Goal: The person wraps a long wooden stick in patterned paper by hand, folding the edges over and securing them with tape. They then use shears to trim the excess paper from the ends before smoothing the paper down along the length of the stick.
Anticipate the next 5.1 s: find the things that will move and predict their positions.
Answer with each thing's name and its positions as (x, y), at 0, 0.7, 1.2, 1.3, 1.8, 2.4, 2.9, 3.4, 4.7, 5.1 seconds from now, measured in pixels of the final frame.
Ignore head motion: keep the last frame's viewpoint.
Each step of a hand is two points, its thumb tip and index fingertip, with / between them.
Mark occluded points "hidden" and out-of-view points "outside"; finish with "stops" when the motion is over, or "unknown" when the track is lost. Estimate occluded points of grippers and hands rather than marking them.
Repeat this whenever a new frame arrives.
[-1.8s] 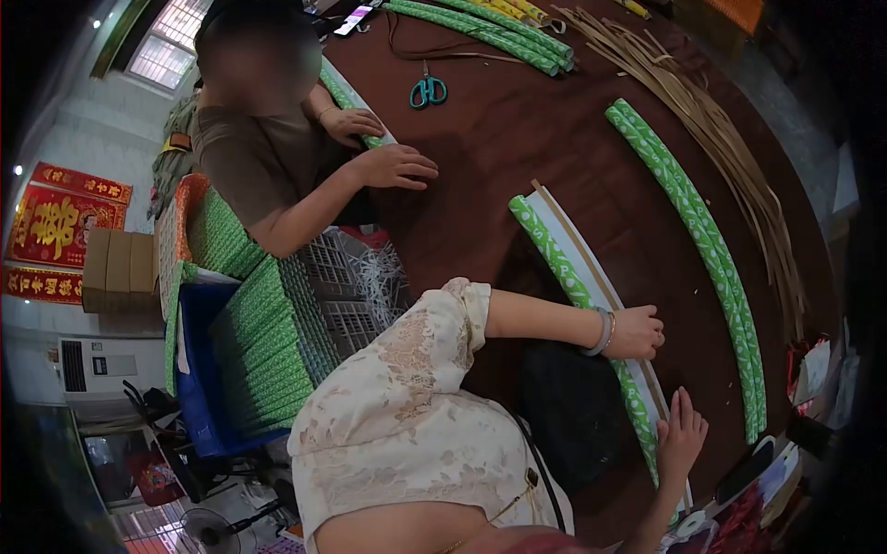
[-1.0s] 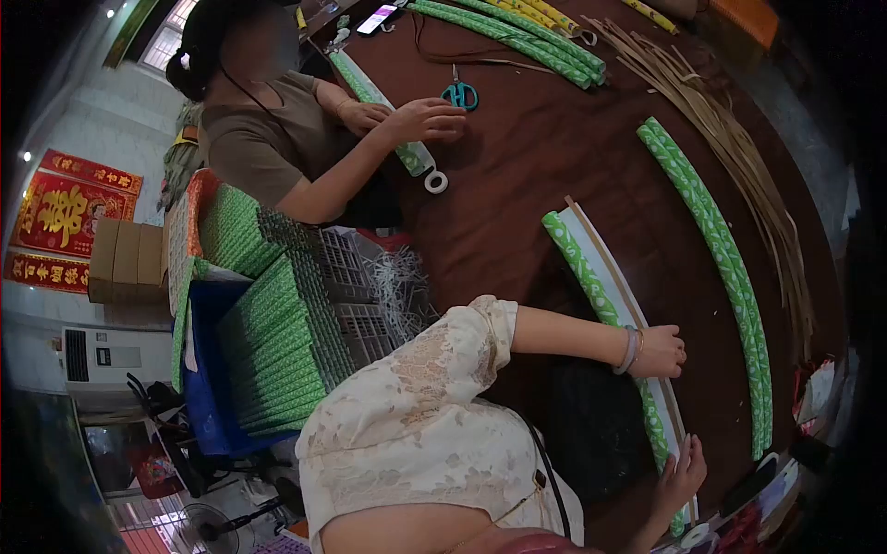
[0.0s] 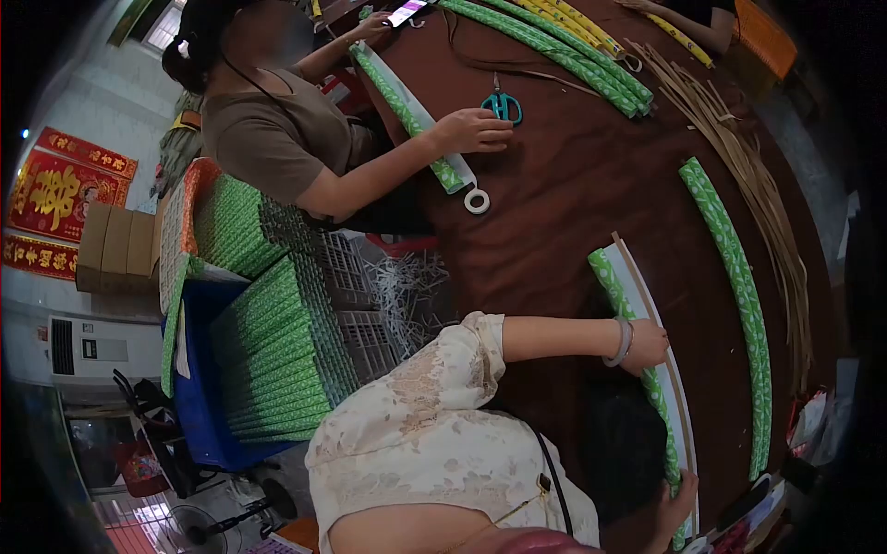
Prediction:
green patterned paper roll with wooden stick: (661, 379) (676, 372) (660, 373) (661, 374) (655, 375) (655, 377) (663, 390) (672, 426) (672, 430) (676, 439)
left hand: (635, 374)/(647, 356) (666, 357)/(669, 350) (644, 359)/(645, 352) (643, 359)/(644, 352) (639, 362)/(644, 356) (636, 360)/(643, 354) (637, 357)/(653, 351) (638, 354)/(655, 348) stops
right hand: (668, 488)/(682, 474) (683, 479)/(697, 472) (673, 478)/(687, 467) (673, 479)/(686, 468) (668, 479)/(684, 466) (671, 475)/(685, 465) (675, 473)/(689, 463) (668, 475)/(686, 470) (696, 502)/(706, 496) (693, 510)/(699, 509)

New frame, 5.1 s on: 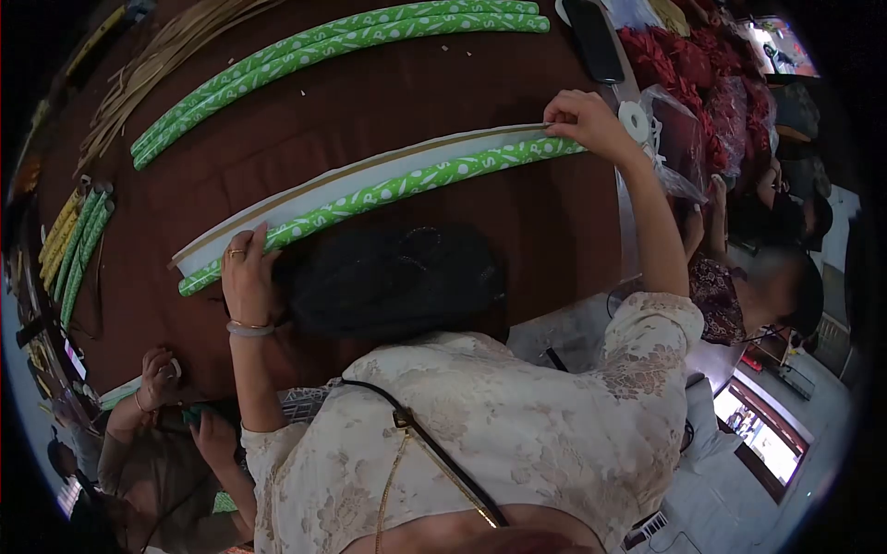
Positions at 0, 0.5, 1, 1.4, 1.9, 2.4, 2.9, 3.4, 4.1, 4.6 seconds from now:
green patterned paper roll with wooden stick: (391, 186) (397, 187) (413, 198) (410, 201) (406, 203) (426, 199) (429, 196) (425, 198) stops
teal-handled scissors: (651, 219) (651, 219) (651, 219) (651, 217) (652, 217) (632, 250) (592, 224) (594, 209) (588, 205) (586, 207)
left hand: (270, 254)/(263, 224) (268, 255)/(263, 227) (269, 253)/(271, 222) (273, 255)/(267, 233) (522, 186)/(524, 165) (545, 168)/(547, 152) (545, 157)/(539, 137) stops
right hand: (551, 131)/(554, 121) (560, 146)/(564, 138) (603, 199)/(609, 154) (657, 233)/(668, 220) (652, 236)/(661, 224) (622, 272)/(627, 234) (587, 247)/(600, 202) (596, 225)/(601, 194) (587, 225)/(593, 190) (587, 224)/(586, 191)

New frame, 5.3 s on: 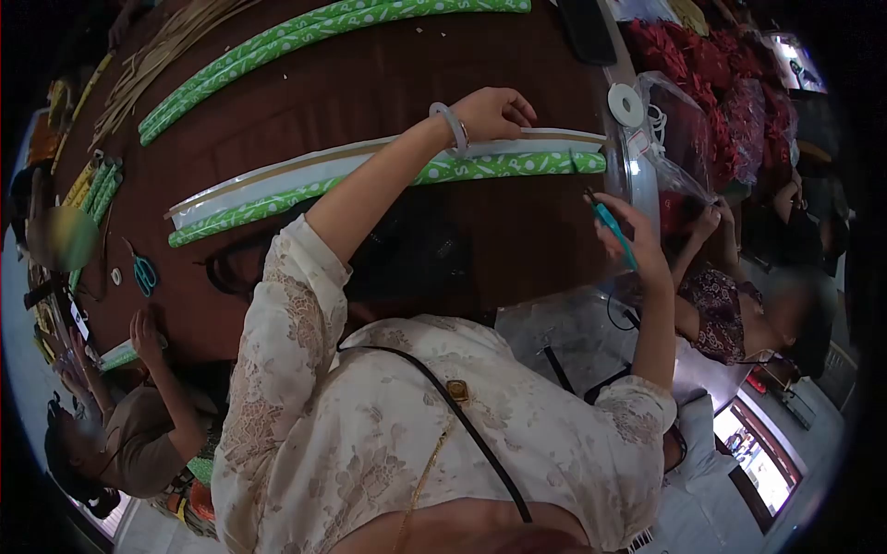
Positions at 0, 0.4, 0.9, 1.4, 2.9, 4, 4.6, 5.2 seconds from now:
green patterned paper roll with wooden stick: (388, 169) (371, 173) (359, 170) (356, 174) (348, 171) (301, 182) (338, 172) (354, 163)
teal-handled scissors: (606, 219) (637, 208) (635, 216) stops
left hand: (521, 135)/(529, 121) (525, 137)/(533, 121) (521, 137)/(530, 115) (454, 78)/(459, 49) (198, 240)/(195, 219) (201, 246)/(188, 227) (200, 242)/(194, 225) (205, 235)/(190, 219)
right hand: (598, 236)/(590, 200) (631, 216)/(656, 196) (551, 174)/(554, 148) (539, 174)/(535, 148) (529, 152)/(526, 123) (531, 141)/(519, 116) (526, 149)/(522, 124) (527, 147)/(528, 122)

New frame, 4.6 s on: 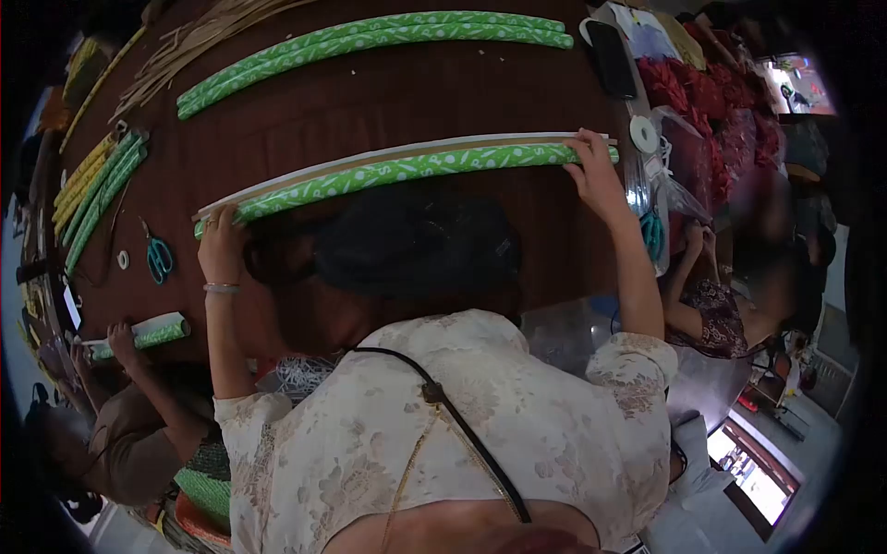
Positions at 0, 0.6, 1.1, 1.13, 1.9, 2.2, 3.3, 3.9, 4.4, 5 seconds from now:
green patterned paper roll with wooden stick: (409, 166) (422, 161) (423, 155) (422, 155) (413, 135) (412, 125) (409, 141) (382, 148) (375, 150) (366, 151)
left hand: (237, 225)/(234, 205) (244, 218)/(230, 199) (239, 210)/(237, 188) (240, 210)/(238, 187) (254, 184)/(253, 158) (259, 177)/(257, 150) (249, 192)/(250, 177) stops
right hand: (569, 165)/(569, 143) (569, 164)/(574, 142) (544, 157)/(569, 133) (544, 156)/(568, 133) (513, 142)/(526, 97) (492, 141)/(489, 105) (578, 142)/(599, 114) (439, 154)/(411, 111) (442, 157)/(400, 144) (399, 162)/(356, 147)

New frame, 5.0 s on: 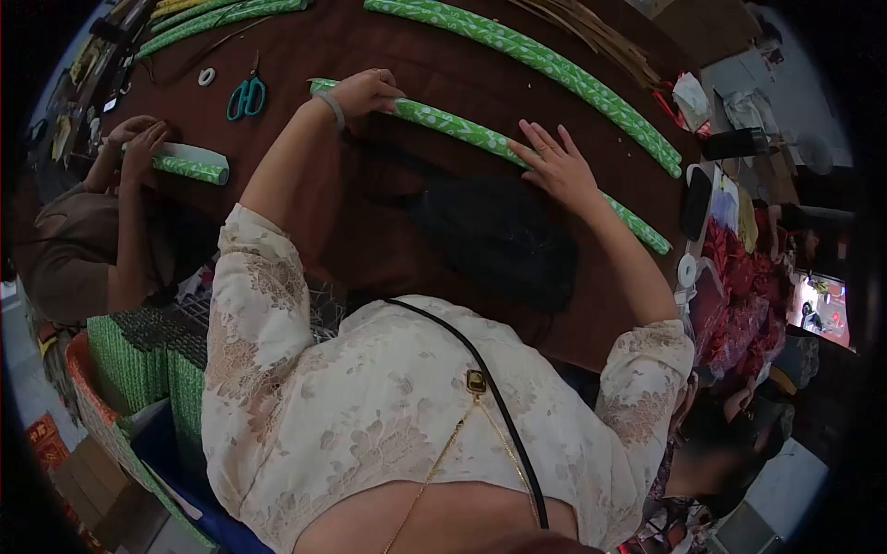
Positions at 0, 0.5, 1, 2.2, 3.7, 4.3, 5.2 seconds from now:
green patterned paper roll with wooden stick: (510, 148) (509, 147) (505, 148) (490, 141) (503, 143) stops
left hand: (391, 107)/(403, 97) (392, 107)/(404, 96) (391, 109)/(404, 97) (393, 109)/(402, 98) (386, 73)/(346, 58) (281, 82)/(246, 86) (330, 83)/(311, 91)
right hand: (526, 174)/(510, 140) (507, 163)/(492, 130) (488, 154)/(474, 113) (447, 148)/(414, 127) unknown

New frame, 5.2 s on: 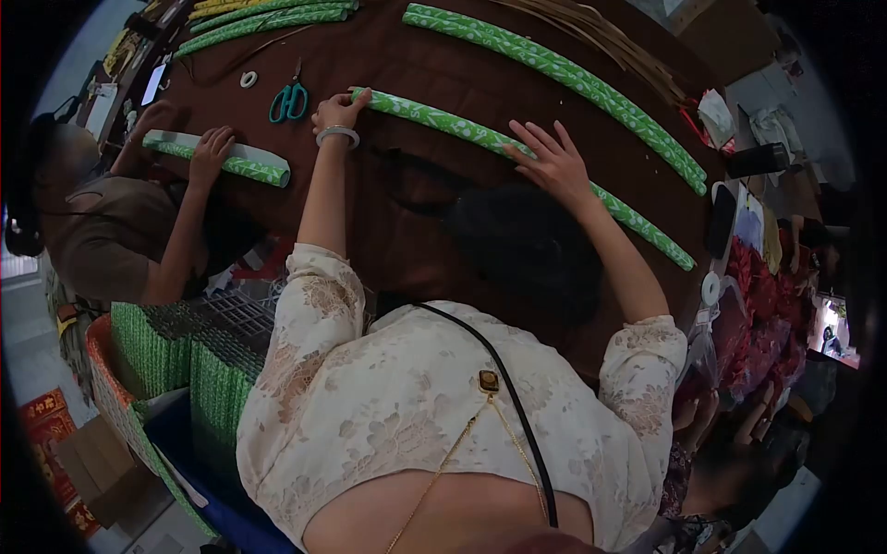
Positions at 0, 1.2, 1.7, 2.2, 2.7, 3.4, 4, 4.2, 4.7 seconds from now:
green patterned paper roll with wooden stick: (534, 158) (536, 158) (534, 155) (538, 161) (546, 164) (550, 165) (547, 162) (547, 163) (572, 130)
left hand: (370, 93)/(351, 100) (369, 93)/(349, 99) (370, 92)/(350, 99) (369, 94)/(348, 98) (366, 91)/(345, 98) (366, 88)/(347, 95) (370, 88)/(348, 96) (368, 88)/(348, 96) (363, 62)/(351, 70)
right hand: (523, 167)/(506, 144) (522, 171)/(513, 160) (513, 159)/(500, 137) (492, 167)/(494, 123) (590, 220)/(599, 187) (590, 202)/(597, 170) (580, 192)/(576, 171) (581, 195)/(582, 175) (604, 163)/(614, 146)

